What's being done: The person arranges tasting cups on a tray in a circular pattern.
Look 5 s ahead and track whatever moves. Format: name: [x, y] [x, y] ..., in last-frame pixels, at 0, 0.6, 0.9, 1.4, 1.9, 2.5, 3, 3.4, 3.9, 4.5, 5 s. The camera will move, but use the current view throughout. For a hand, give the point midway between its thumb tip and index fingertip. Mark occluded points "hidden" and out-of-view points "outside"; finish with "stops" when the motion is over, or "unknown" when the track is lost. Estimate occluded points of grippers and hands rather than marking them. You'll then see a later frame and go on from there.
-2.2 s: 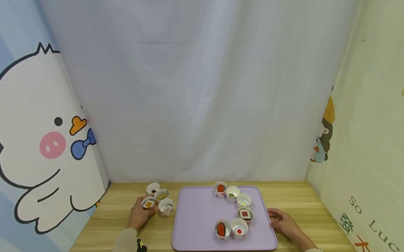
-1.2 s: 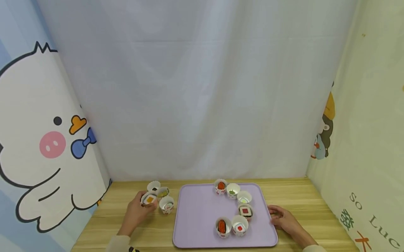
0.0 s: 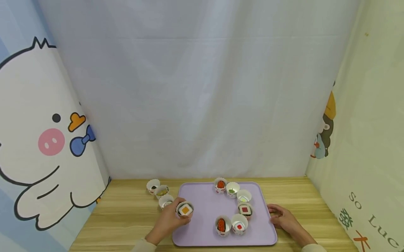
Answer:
paper cup with yellow-centered square sushi: [185, 210] [198, 214] [203, 216] [206, 218] [209, 218] stops
left hand: [187, 206] [199, 210] [203, 212] [206, 212] [209, 212] [209, 209] [204, 202] [199, 200] [179, 195] [166, 194] [164, 195]

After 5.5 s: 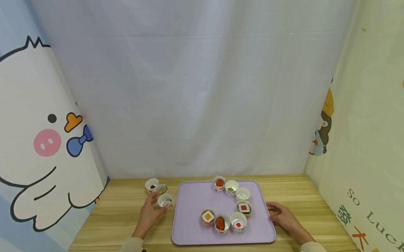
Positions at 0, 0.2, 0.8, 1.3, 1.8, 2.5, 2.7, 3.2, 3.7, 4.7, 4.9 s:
paper cup with pale pink and green food: [165, 201] [165, 201] [168, 203] [168, 205] [166, 206] [173, 197] [176, 197] [186, 198] [193, 201] [196, 206] [197, 206]
left hand: [163, 195] [164, 195] [168, 197] [170, 200] [169, 200] [175, 193] [178, 192] [187, 193] [193, 196] [196, 201] [196, 200]

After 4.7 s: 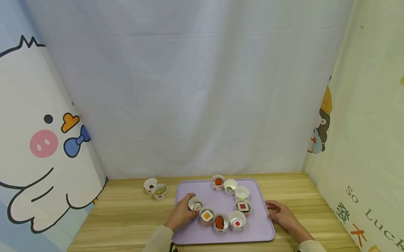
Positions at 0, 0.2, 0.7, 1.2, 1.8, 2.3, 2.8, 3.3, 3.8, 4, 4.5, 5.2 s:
left hand: [195, 200] [195, 200] [195, 200] [196, 202] [195, 199] [190, 197] [181, 189] [170, 184] [160, 183] [157, 183] [154, 187] [158, 188]

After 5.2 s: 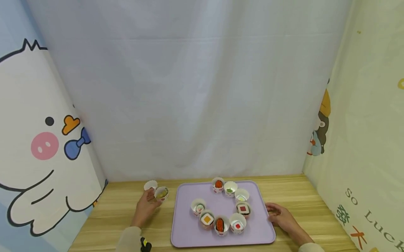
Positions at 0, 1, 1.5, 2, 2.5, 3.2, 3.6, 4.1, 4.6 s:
paper cup with yellow-green food: [161, 194] [168, 198] [169, 198] [167, 199] [164, 195] [177, 187] [186, 186] [194, 186] [198, 186]
left hand: [158, 191] [168, 193] [169, 194] [168, 195] [166, 191] [179, 183] [187, 182] [194, 182] [198, 183]

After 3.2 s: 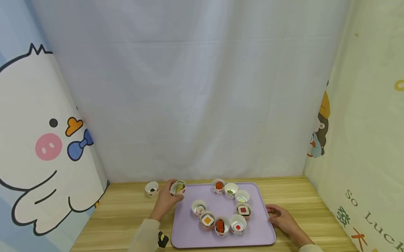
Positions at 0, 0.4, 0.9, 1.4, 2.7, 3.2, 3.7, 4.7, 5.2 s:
paper cup with yellow-green food: [178, 188] [186, 187] [194, 187] [199, 188] [201, 193] stops
left hand: [180, 185] [187, 184] [194, 184] [199, 184] [202, 187] [201, 189] [200, 191] [190, 184] [176, 178]

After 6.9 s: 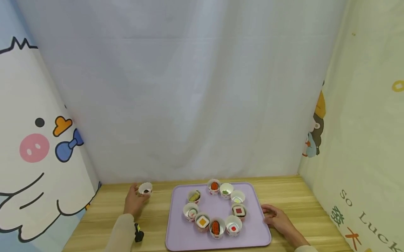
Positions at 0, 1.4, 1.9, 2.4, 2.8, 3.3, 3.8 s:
paper cup with small dark food piece: [145, 189] [149, 190] [154, 187] [165, 181] [176, 178] [192, 177] [200, 178]
left hand: [144, 185] [151, 187] [156, 182] [166, 177] [177, 174] [192, 173] [199, 175]

